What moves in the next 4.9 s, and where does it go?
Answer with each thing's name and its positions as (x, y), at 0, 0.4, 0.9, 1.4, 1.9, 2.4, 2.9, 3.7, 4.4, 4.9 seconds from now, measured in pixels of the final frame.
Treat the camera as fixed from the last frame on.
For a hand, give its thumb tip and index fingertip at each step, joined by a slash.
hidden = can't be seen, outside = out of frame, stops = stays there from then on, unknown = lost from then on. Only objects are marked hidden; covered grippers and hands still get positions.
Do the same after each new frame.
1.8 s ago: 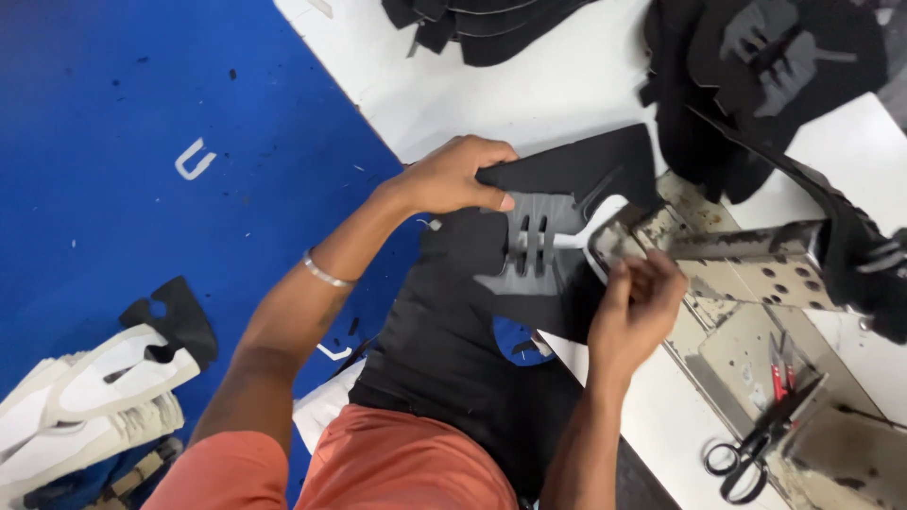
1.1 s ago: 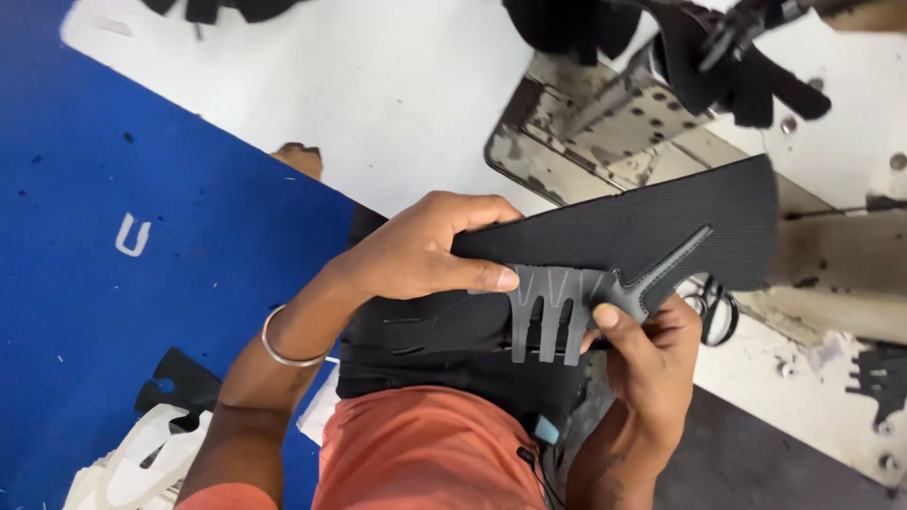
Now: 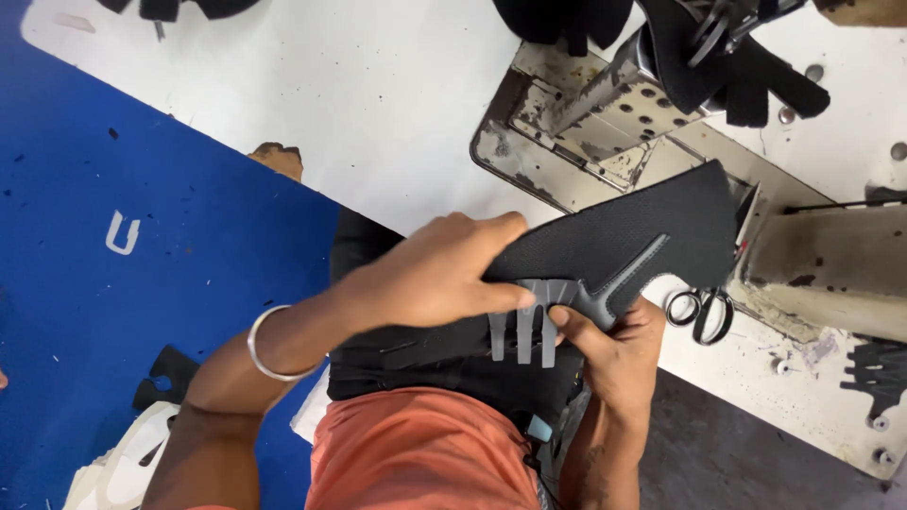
black shoe upper with grey lace straps: (567, 283) (582, 278) (648, 213) (639, 115) (650, 81) (715, 68) (686, 9) (670, 61) (656, 62) (675, 108)
left hand: (522, 299)/(515, 247) (546, 307)/(596, 219) (605, 229)/(628, 216) (632, 111)/(654, 111) (661, 64)/(688, 55) (710, 50)/outside (695, 155)/(697, 120) (683, 133)/(700, 121) (656, 166)/(690, 121) (701, 108)/(701, 64)
right hand: (559, 312)/(570, 302) (569, 315)/(578, 305) (615, 268)/(656, 237) (652, 158)/(707, 126) (683, 114)/(748, 109) (724, 195)/(740, 184) (679, 157)/(679, 143) (715, 152)/(734, 123) (689, 146)/(741, 110) (701, 139)/(761, 99)

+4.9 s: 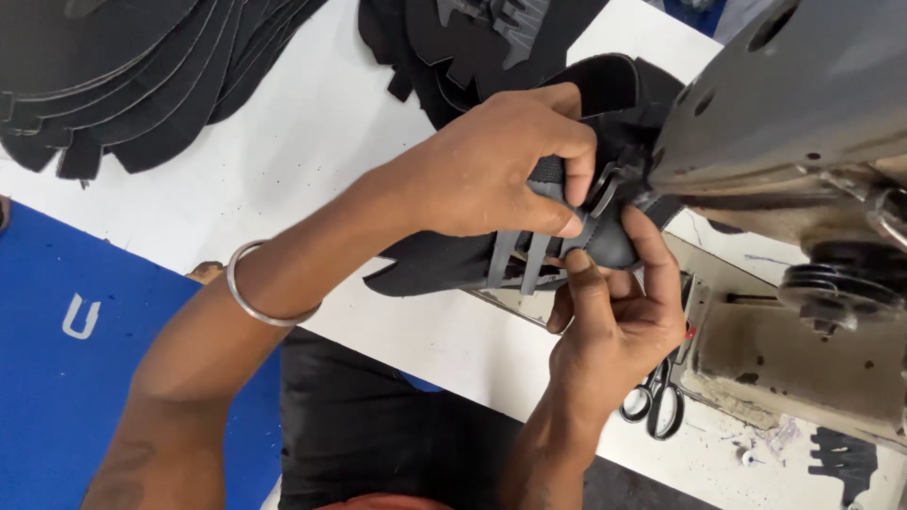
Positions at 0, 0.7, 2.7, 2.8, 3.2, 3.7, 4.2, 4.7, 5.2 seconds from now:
black shoe upper with grey lace straps: (546, 234) (533, 202) (575, 252) (574, 246) (528, 218) stops
black shoe upper with grey lace straps: (602, 81) (602, 81) (602, 81) (602, 81) (602, 81) (395, 76) (377, 56) (362, 73) (442, 20)
black-handled scissors: (662, 382) (662, 382) (662, 382) (662, 382) (667, 368) (524, 403) (414, 285) (423, 272) (480, 335)
left hand: (571, 230)/(566, 191) (571, 183)/(590, 147) (576, 224)/(582, 194) (576, 225)/(582, 194) (467, 205)/(440, 143) (432, 119)/(403, 70) (389, 120)/(387, 54) (368, 90)/(329, 26) outside
right hand: (581, 251)/(629, 212) (590, 215)/(643, 184) unknown

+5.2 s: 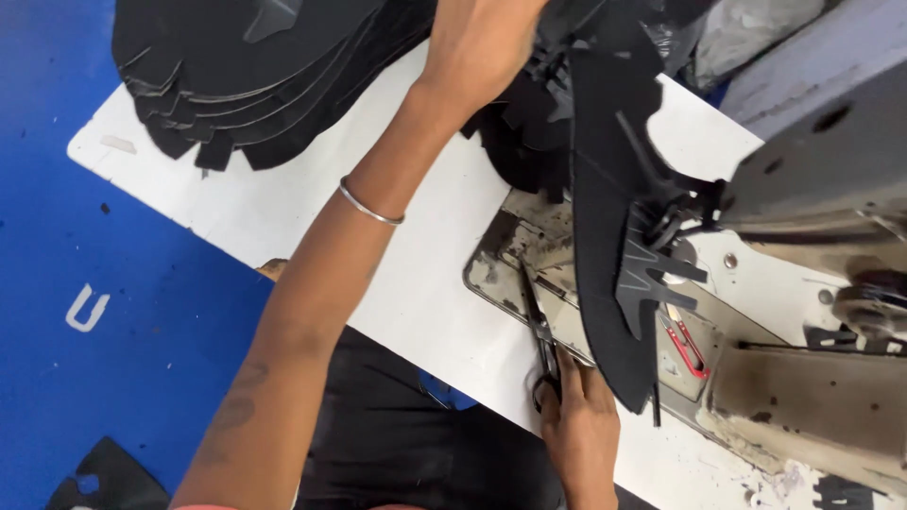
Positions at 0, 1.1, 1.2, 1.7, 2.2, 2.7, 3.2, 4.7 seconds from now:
black shoe upper with grey lace straps: (624, 234) (658, 263) (659, 259) (645, 237) (649, 236) (653, 242) (667, 245) (663, 236)
black shoe upper with grey lace straps: (546, 57) (564, 81) stops
black-handled scissors: (541, 333) (578, 367) stops
left hand: (524, 10)/outside (646, 248)/(642, 215) (645, 247)/(643, 213) (641, 217)/(681, 184) (643, 268)/(646, 204) (642, 266)/(660, 207) (680, 292)/(664, 207) (685, 261)/(664, 193)
right hand: (549, 385)/(565, 347) (682, 270)/(692, 234) (675, 272)/(687, 237) (631, 280)/(671, 245) (709, 272)/(720, 248) (686, 254)/(692, 249) (710, 261)/(706, 283) (694, 263)/(685, 266)

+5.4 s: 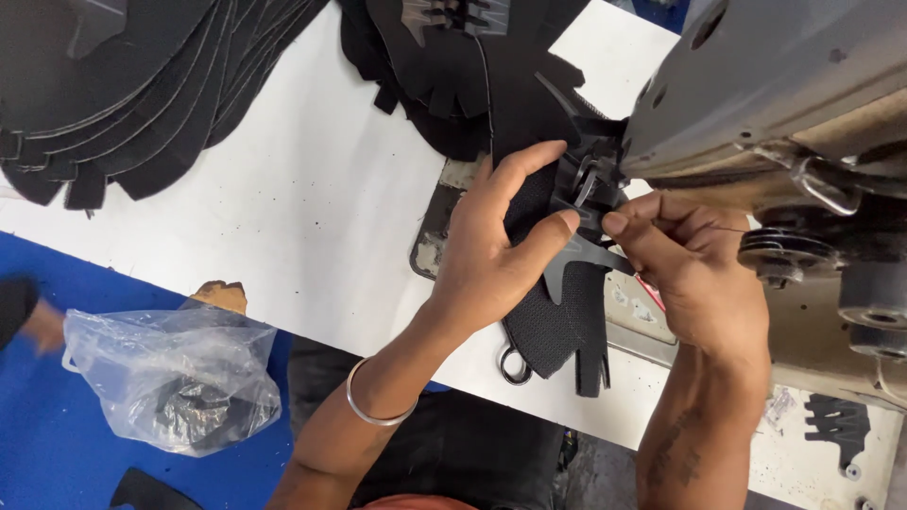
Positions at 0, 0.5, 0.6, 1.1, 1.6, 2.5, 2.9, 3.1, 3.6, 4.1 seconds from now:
black shoe upper with grey lace straps: (560, 205) (554, 211) (554, 212) (557, 205) (552, 207) (539, 221) (523, 197) (523, 181) stops
left hand: (574, 221)/(562, 148) (578, 246)/(554, 142) (574, 243)/(552, 147) (579, 231)/(555, 153) (583, 226)/(557, 143) (566, 205)/(584, 133) (556, 163)/(613, 145) (572, 168)/(611, 120) (572, 175)/(592, 174) (569, 170)/(592, 172)
right hand: (619, 223)/(617, 231) (618, 221)/(610, 229) (620, 220)/(612, 228) (616, 221)/(607, 229) (632, 217)/(637, 219) (576, 225)/(600, 181) (556, 213)/(624, 185) (565, 206)/(646, 193) (567, 281)/(657, 268) (499, 311)/(500, 290)

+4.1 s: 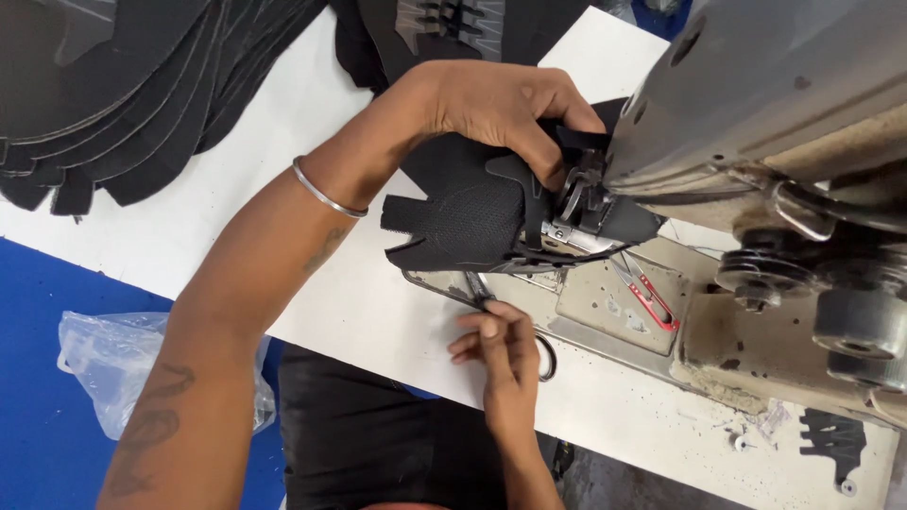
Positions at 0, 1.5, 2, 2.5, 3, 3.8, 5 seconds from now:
black shoe upper with grey lace straps: (517, 198) (558, 237) (561, 231) (567, 225) (529, 227) (559, 232) (558, 237)
left hand: (559, 187)/(582, 189) (554, 215)/(575, 171) (561, 208)/(587, 164) (571, 255)/(576, 239) (572, 260)/(566, 245) (551, 246)/(543, 200) (558, 253)/(549, 207)

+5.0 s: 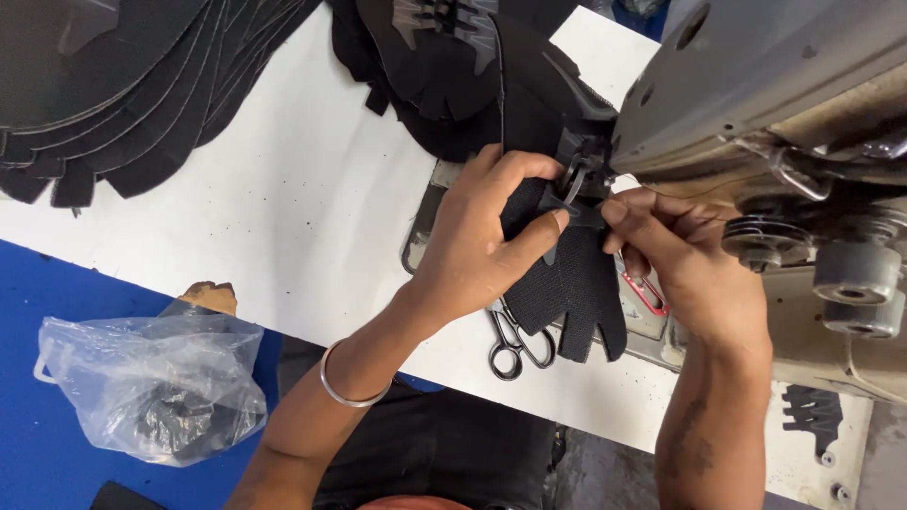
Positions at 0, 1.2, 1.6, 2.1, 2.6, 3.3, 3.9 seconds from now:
black shoe upper with grey lace straps: (560, 205) (554, 197) (553, 199) (561, 196) (567, 207) (548, 203) (527, 220)
left hand: (560, 218)/(553, 174) (573, 223)/(557, 155) (569, 227)/(560, 155) (582, 209)/(565, 152) (580, 209)/(570, 151) (568, 221)/(556, 159) (545, 188)/(579, 128)
right hand: (614, 209)/(604, 222) (612, 212)/(608, 223) (605, 210)/(604, 216) (647, 215)/(646, 217) (638, 277)/(687, 243) (594, 219)/(586, 153) (562, 224)/(602, 174)

